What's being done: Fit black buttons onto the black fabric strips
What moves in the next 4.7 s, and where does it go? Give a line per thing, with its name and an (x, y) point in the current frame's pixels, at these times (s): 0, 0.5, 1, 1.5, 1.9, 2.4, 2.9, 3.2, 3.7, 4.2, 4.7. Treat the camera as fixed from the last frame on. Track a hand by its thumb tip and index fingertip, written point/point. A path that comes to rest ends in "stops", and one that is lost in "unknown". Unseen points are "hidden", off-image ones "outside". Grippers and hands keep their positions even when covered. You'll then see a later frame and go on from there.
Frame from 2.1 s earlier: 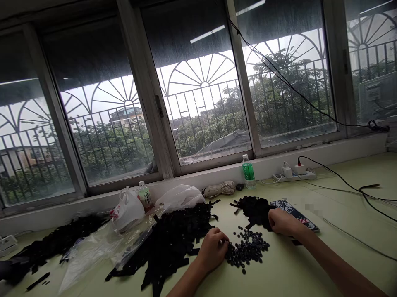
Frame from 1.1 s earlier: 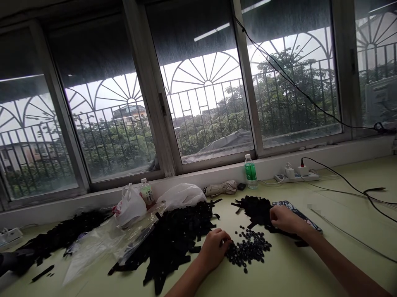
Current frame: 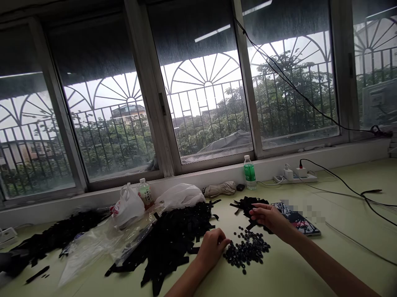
black fabric strip: (255, 211) (236, 224) (234, 235) (233, 231) (235, 238) (235, 239) (233, 238) (233, 238) (234, 238) stops
small black button: (230, 242) (226, 234) hidden hidden hidden hidden hidden hidden hidden hidden hidden
left hand: (229, 241)/(225, 244) (226, 233)/(230, 235) (233, 243)/(238, 246) (232, 243)/(237, 246) (235, 244)/(239, 246) (231, 239)/(235, 239) (231, 240)/(235, 239) (230, 240)/(231, 242) stops
right hand: (253, 209)/(250, 205) (243, 229)/(235, 225) (242, 237)/(237, 245) (237, 234)/(237, 240) (239, 239)/(234, 244) (239, 240)/(231, 245) (238, 238)/(230, 242) (238, 238)/(230, 240) (236, 237)/(229, 240) (237, 238)/(232, 242) (237, 238)/(233, 241)

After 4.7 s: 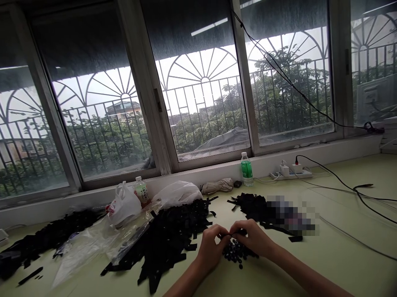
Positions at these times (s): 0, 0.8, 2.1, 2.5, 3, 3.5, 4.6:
black fabric strip: (233, 233) (230, 231) (238, 234) (240, 228) (234, 235) (232, 235) hidden
left hand: (228, 237)/(229, 238) (224, 232)/(226, 234) (224, 233)/(229, 234) (235, 247)/(243, 249) (229, 240)/(234, 242) (228, 235)/(231, 236) (199, 215)/(198, 215)
right hand: (234, 234)/(230, 237) (237, 244)/(243, 247) (238, 239)/(235, 238) (239, 227)/(238, 230) (235, 237)/(233, 239) (232, 242)/(231, 239) (266, 219)/(269, 222)

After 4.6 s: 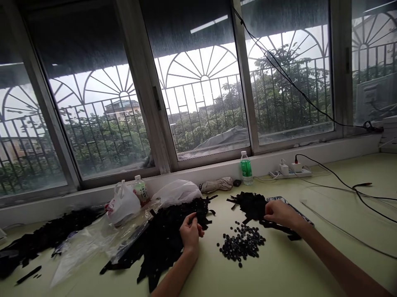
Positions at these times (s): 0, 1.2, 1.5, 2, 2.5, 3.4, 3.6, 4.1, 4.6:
left hand: (198, 214)/(197, 214) (215, 242)/(221, 243) (215, 245)/(218, 245) (210, 235)/(213, 239) (212, 246)/(212, 247) (216, 237)/(215, 239) (216, 237)/(215, 239) (220, 237)/(216, 237) (219, 236)/(218, 236)

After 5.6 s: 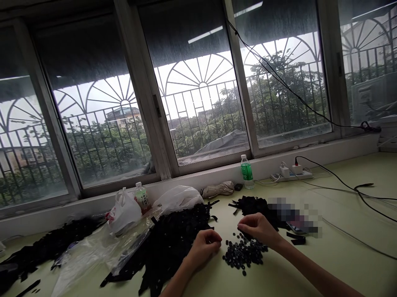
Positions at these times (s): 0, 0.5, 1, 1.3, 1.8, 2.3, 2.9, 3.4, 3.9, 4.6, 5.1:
black fabric strip: (241, 229) (234, 230) (228, 232) (226, 233) (225, 234) (216, 233) (216, 233) (216, 233) (216, 233) (218, 233) (224, 253)
left hand: (222, 244)/(222, 243) (233, 241)/(233, 239) (233, 243)/(229, 242) (231, 243)/(227, 236) (229, 242)/(227, 239) (217, 233)/(214, 233) (217, 233)/(215, 233) (217, 233)/(214, 233) (217, 234)/(215, 234) (221, 236)/(220, 234) (231, 247)/(229, 247)
right hand: (238, 225)/(239, 232) (235, 237)/(229, 226) (233, 248)/(222, 230) (233, 251)/(220, 231) (234, 251)/(219, 233) (235, 251)/(229, 250) (234, 257)/(228, 260) (239, 253)/(232, 256) (233, 254)/(228, 258) (233, 243)/(230, 248) (231, 244)/(229, 247)

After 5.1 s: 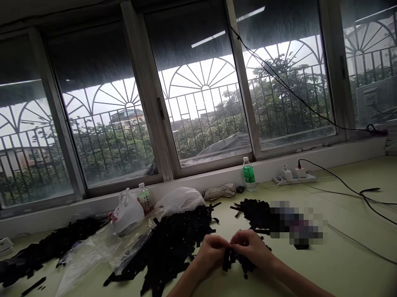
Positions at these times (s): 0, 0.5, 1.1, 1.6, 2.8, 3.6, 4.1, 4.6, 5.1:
black fabric strip: hidden hidden hidden hidden (264, 227) (247, 223) (236, 234) (234, 235) (230, 239)
left hand: (233, 249)/(231, 249) (232, 250)/(230, 246) (234, 251)/(232, 249) (233, 248)/(230, 248) (222, 250)/(228, 251) (224, 262)/(228, 258) (225, 255)/(227, 253) (232, 248)/(230, 247) (233, 248)/(233, 249)
right hand: (233, 246)/(231, 249) (233, 247)/(231, 251) (231, 251)/(235, 255) (232, 251)/(233, 256) (267, 228)/(266, 229) (246, 228)/(243, 225) (236, 244)/(231, 231) (232, 247)/(227, 229) (235, 255)/(222, 234)

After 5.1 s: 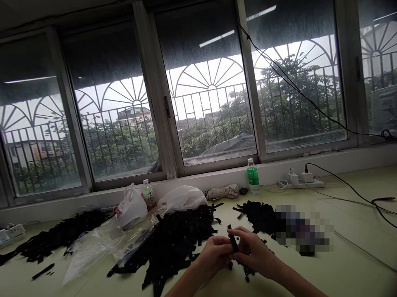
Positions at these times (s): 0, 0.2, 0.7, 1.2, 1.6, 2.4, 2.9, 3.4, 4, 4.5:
left hand: (235, 249)/(235, 250) (235, 252)/(234, 252) (238, 255)/(237, 257) (238, 253)/(235, 255) (236, 246)/(235, 251) (235, 247)/(234, 249) (234, 247)/(231, 249) (232, 247)/(229, 247) (231, 247)/(227, 246) (233, 245)/(232, 241)

